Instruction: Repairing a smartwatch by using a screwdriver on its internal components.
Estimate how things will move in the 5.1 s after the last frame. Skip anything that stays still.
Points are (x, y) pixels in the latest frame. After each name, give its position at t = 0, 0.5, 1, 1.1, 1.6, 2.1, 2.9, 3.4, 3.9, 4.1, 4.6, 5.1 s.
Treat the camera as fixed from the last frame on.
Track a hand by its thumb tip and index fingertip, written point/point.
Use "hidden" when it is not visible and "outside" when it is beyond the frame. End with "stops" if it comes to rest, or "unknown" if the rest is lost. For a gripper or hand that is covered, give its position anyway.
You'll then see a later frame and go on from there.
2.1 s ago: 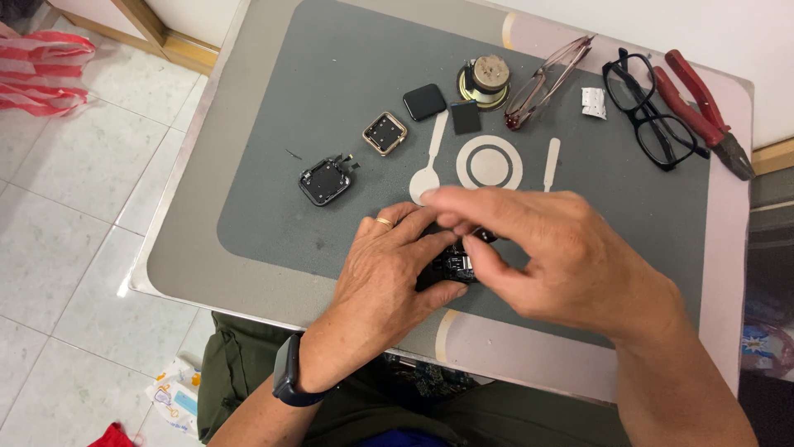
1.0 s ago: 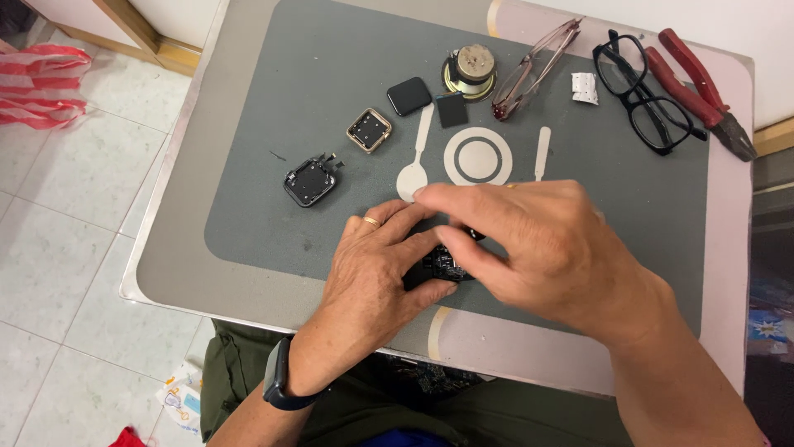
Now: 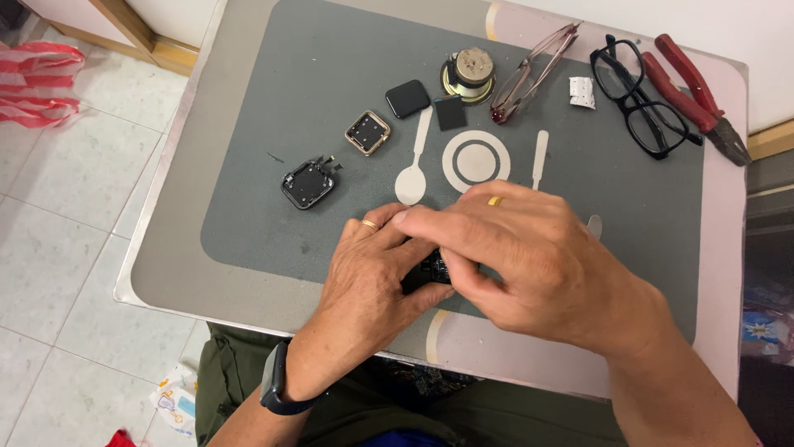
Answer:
left hand: (446, 287)/(445, 253) (459, 281)/(455, 247) (448, 278)/(431, 264) (451, 283)/(441, 257) (452, 283)/(442, 256) (452, 282)/(440, 255) (454, 288)/(448, 252) (451, 288)/(449, 251) (450, 291)/(445, 250) (451, 291)/(453, 242) (443, 286)/(445, 251) (447, 288)/(446, 259)
right hand: (455, 226)/(407, 221) (456, 222)/(405, 217) (448, 229)/(415, 215) (435, 232)/(425, 206) (457, 216)/(421, 208) (461, 231)/(409, 217) (451, 223)/(421, 210) (441, 219)/(425, 208) (439, 213)/(430, 208) (459, 212)/(422, 205) (480, 240)/(413, 219) (444, 219)/(423, 210)

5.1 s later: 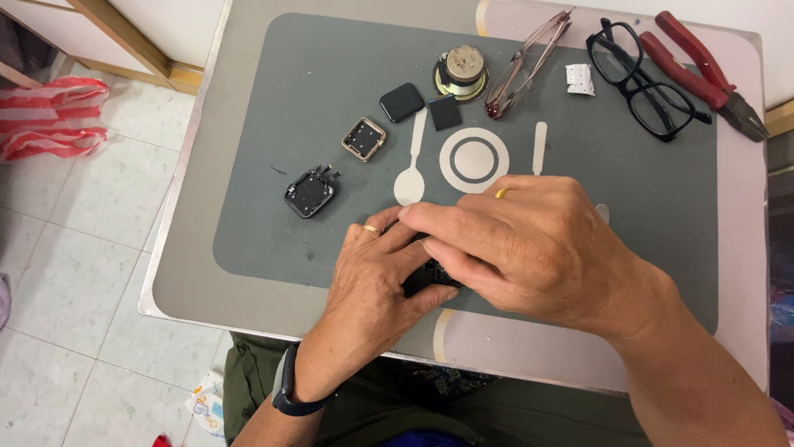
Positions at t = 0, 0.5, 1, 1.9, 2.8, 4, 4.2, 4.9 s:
right hand: (435, 221)/(411, 214) (439, 220)/(402, 215) (446, 222)/(394, 223) (440, 224)/(391, 219) (449, 216)/(399, 218) (448, 222)/(397, 219) (436, 220)/(412, 208) (437, 218)/(407, 213)

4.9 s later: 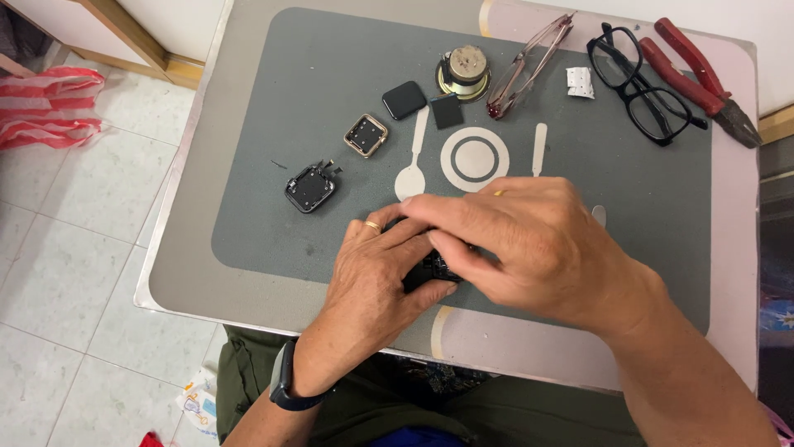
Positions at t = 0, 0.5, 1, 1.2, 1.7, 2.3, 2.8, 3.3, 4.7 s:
right hand: (441, 213)/(411, 207) (438, 208)/(419, 199) (439, 214)/(404, 205) (438, 216)/(407, 204) (436, 216)/(413, 204) (448, 221)/(401, 214) (444, 215)/(406, 206) (438, 213)/(413, 202) (456, 218)/(405, 209)

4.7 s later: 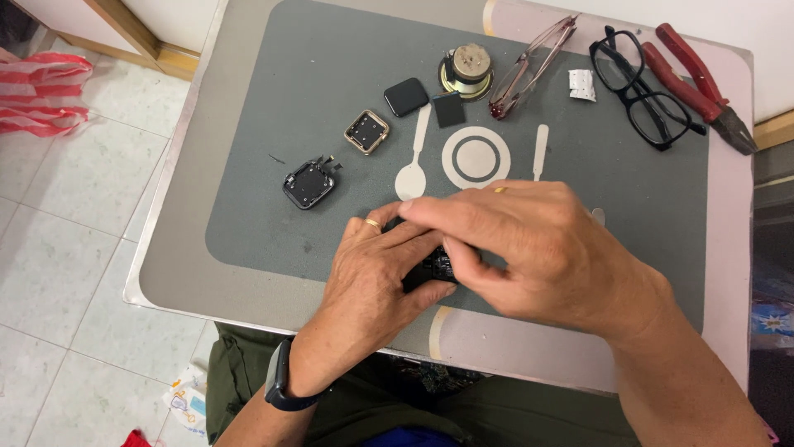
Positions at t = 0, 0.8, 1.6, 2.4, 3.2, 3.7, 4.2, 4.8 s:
right hand: (459, 218)/(409, 208) (459, 215)/(411, 208) (459, 223)/(410, 219) (456, 215)/(413, 213) (460, 220)/(409, 215) (447, 214)/(417, 207) (442, 219)/(423, 207) (450, 223)/(408, 221)

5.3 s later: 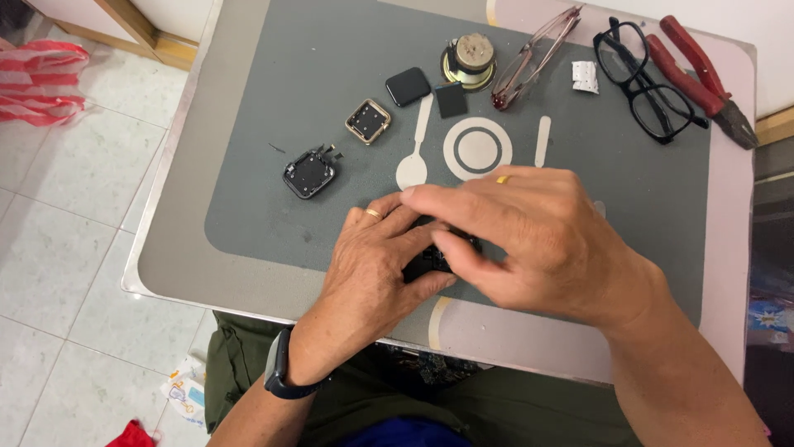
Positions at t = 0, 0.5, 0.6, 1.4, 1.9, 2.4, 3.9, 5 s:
left hand: (452, 275)/(450, 246) (457, 279)/(449, 237) (452, 278)/(443, 248) (451, 279)/(450, 243) (455, 278)/(453, 230) (453, 279)/(448, 240) (451, 281)/(449, 241) (453, 282)/(453, 246)
right hand: (442, 211)/(413, 199) (462, 199)/(409, 203) (445, 198)/(421, 196) (437, 215)/(413, 198) (452, 207)/(419, 197) (452, 211)/(410, 198) (458, 214)/(415, 213) (440, 214)/(441, 193)

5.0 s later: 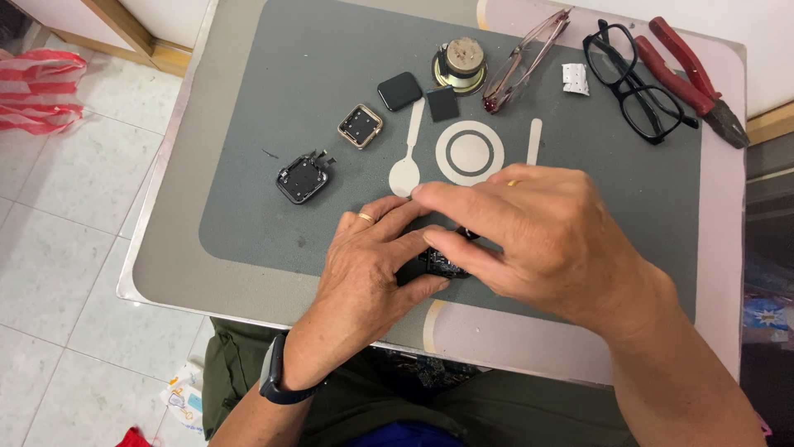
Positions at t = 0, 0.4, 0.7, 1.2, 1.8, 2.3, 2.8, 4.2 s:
left hand: (446, 285)/(445, 249) (444, 283)/(442, 244) (445, 282)/(444, 241) (444, 280)/(443, 236) (447, 281)/(450, 218) (446, 283)/(448, 239) (445, 282)/(446, 233) (444, 280)/(442, 244)
right hand: (429, 218)/(428, 197) (431, 214)/(421, 197) (431, 221)/(424, 203) (441, 217)/(404, 198) (426, 230)/(409, 203) (432, 217)/(415, 193) (440, 214)/(405, 199) (432, 217)/(409, 203)

